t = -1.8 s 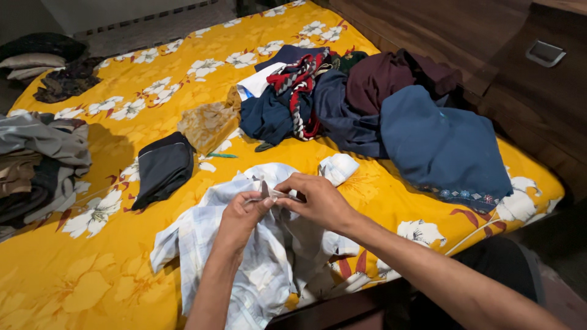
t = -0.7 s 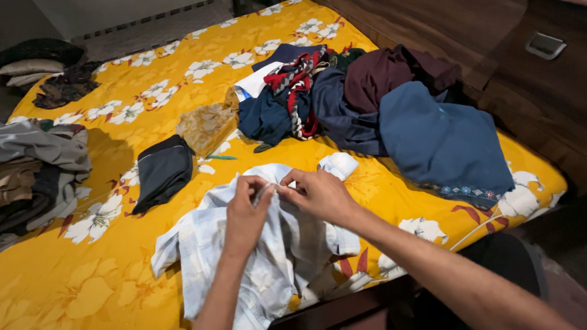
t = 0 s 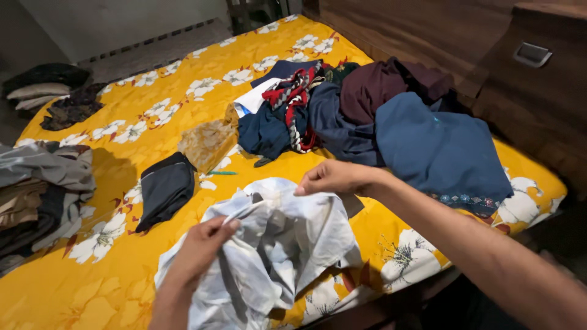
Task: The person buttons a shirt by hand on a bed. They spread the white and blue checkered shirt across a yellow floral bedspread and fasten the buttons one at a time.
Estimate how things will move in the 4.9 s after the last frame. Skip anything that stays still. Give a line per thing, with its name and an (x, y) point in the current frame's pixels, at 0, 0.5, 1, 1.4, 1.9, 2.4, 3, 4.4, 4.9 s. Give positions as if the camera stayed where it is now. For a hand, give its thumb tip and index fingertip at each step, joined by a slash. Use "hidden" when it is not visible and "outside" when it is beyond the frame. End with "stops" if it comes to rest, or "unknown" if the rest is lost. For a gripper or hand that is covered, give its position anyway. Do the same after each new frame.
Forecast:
white and blue checkered shirt: (264, 248) (269, 232) (279, 214) (281, 233) (270, 251) (266, 255) (270, 247) (268, 247) (262, 252)
left hand: (237, 225)/(236, 230) (222, 210)/(230, 206) (249, 210)/(240, 192) (225, 218)/(231, 219) (240, 244)/(248, 228) (265, 225)/(267, 226) (255, 236)/(252, 228) (216, 189)/(229, 192) (252, 208)/(252, 204)
right hand: (298, 190)/(299, 199) (303, 158)/(301, 165) (320, 141)/(318, 145) (322, 155)/(318, 161) (313, 208)/(296, 207) (294, 203)/(289, 210) (311, 172)/(306, 177) (287, 204)/(292, 210) (281, 197)/(282, 208)

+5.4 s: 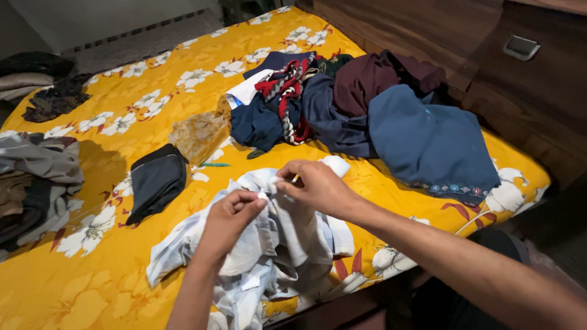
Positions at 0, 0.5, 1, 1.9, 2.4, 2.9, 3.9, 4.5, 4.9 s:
white and blue checkered shirt: (259, 244) (257, 244) (258, 246) (258, 245) (258, 246) (263, 246) (262, 241) (258, 222) (261, 229)
left hand: (262, 205)/(261, 202) (263, 207)/(262, 206) (264, 208)/(260, 207) (264, 203)/(264, 207) (268, 210)/(265, 193) (269, 198)/(259, 196) (212, 232)/(198, 222) (179, 241)/(187, 230) (240, 222)/(221, 203)
right hand: (280, 189)/(283, 182) (274, 199)/(273, 194) (272, 198)/(273, 195) (275, 202)/(274, 190) (278, 208)/(274, 199) (276, 195)/(271, 189) (311, 207)/(314, 186) (351, 220)/(345, 213) (289, 188)/(295, 161)

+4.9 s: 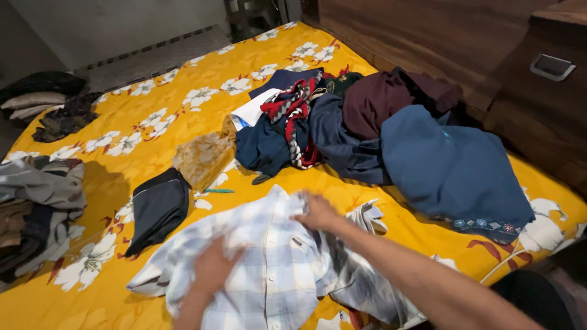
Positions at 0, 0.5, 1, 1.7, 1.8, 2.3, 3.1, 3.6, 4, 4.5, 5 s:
white and blue checkered shirt: (266, 261) (270, 278) (256, 296) (262, 302) (262, 297) (267, 318) (255, 287) (199, 247) (177, 171) (250, 245) (264, 234)
left hand: (243, 253)/(224, 231) (246, 244)/(225, 208) (230, 238)/(227, 224) (206, 247)/(208, 235) (202, 242)/(203, 229) (213, 229)/(205, 196) (201, 296)/(182, 266) (34, 265)/(26, 256) outside (257, 322)/(225, 295) (182, 307)/(177, 289)
right hand: (296, 216)/(302, 187) (303, 237)/(293, 232) (304, 314)/(292, 294) (280, 230)/(276, 213) (279, 232)/(275, 209) (244, 210)/(230, 187) (185, 186)/(171, 170) (86, 124)/(23, 118) unknown

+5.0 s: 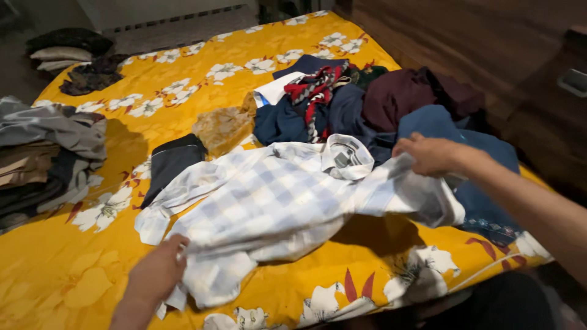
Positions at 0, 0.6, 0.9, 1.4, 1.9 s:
white and blue checkered shirt: (271, 202) (264, 207) (258, 224) (259, 225) (259, 219)
left hand: (186, 256)/(183, 240) (153, 276)/(148, 266) (154, 237)/(149, 234) (173, 272)/(151, 275) (157, 254)/(158, 261)
right hand: (413, 168)/(393, 157) (343, 223)/(329, 205) (336, 215)/(324, 196) (336, 219)/(325, 209) (340, 209)/(334, 208)

